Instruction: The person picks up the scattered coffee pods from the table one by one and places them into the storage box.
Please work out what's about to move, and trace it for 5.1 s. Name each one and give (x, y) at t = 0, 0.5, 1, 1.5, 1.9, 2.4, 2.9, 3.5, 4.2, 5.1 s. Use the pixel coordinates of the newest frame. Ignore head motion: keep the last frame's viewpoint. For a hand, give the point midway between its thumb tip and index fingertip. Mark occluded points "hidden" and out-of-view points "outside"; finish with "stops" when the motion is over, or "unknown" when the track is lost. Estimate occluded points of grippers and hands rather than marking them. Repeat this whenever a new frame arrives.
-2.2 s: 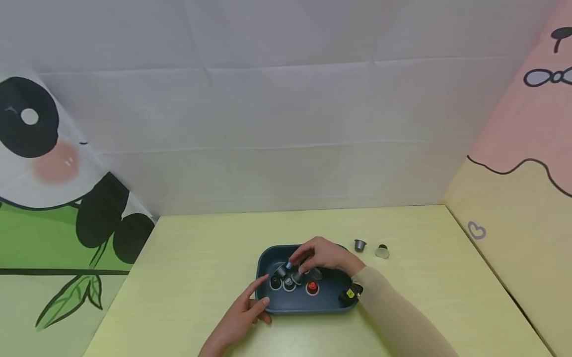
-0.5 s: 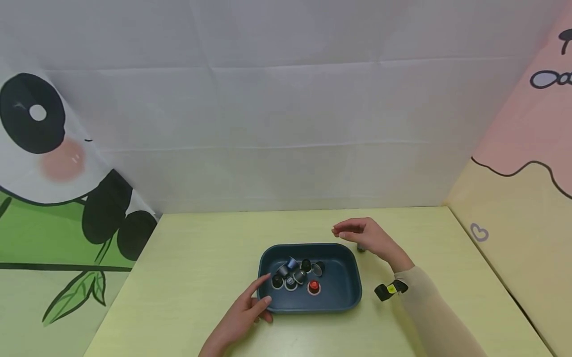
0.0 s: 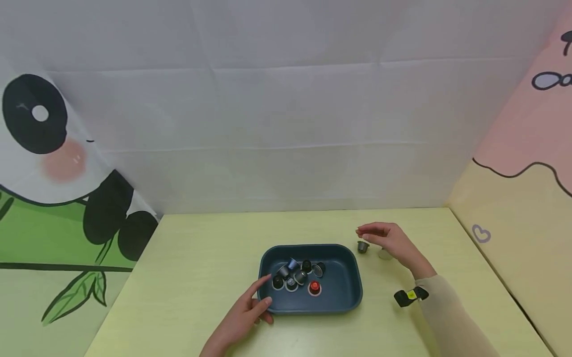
dark coffee pod with silver lid: (385, 254) (385, 254) (385, 254) (385, 254) (385, 253) (387, 253) (388, 251) (387, 244) (382, 239) (364, 238)
right hand: (352, 233) (372, 238) (375, 246) (375, 251) (375, 252) (377, 250) (378, 247) (376, 242) (373, 238) (354, 236)

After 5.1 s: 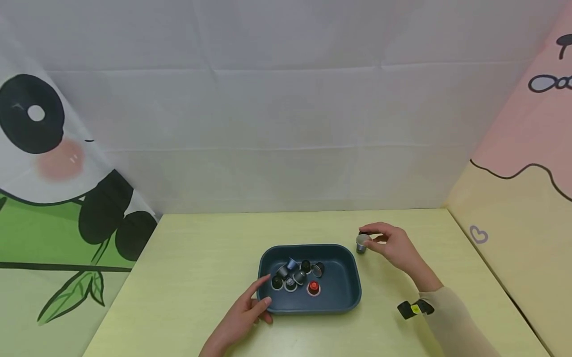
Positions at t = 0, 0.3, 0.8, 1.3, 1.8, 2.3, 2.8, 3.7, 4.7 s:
dark coffee pod with silver lid: (363, 238) (356, 238) (338, 234) (325, 222) (320, 227) (309, 241) (307, 267) (308, 274) (314, 277)
right hand: (353, 236) (346, 237) (328, 232) (315, 221) (310, 224) (299, 238) (295, 264) (297, 270) (296, 260)

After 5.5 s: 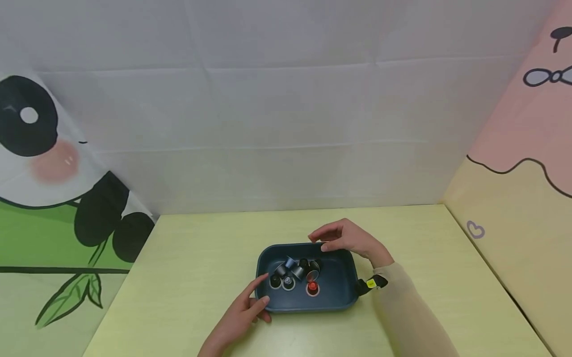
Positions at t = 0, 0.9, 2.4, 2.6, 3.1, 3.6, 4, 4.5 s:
metallic blue-grey coffee pod: (359, 244) (359, 244) (359, 244) (359, 245) (359, 245) (361, 240) (360, 235) (354, 230)
right hand: (308, 242) (338, 233) (347, 245) (347, 246) (348, 245) (349, 240) (349, 235) (342, 230)

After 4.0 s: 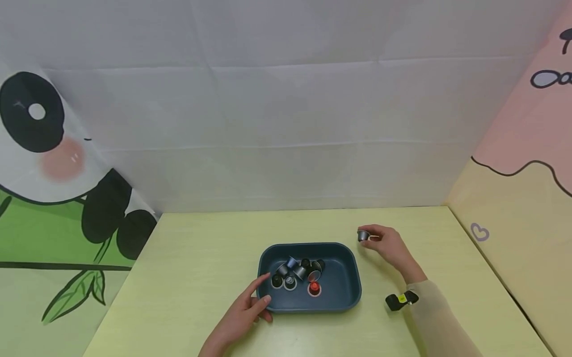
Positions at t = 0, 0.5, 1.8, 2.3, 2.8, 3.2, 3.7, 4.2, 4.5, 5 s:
metallic blue-grey coffee pod: (363, 236) (357, 231) (325, 218) (322, 223) (308, 234) (297, 258) (294, 282) (296, 289) stops
right hand: (351, 236) (344, 231) (314, 219) (312, 222) (300, 234) (289, 258) (286, 283) (287, 291) stops

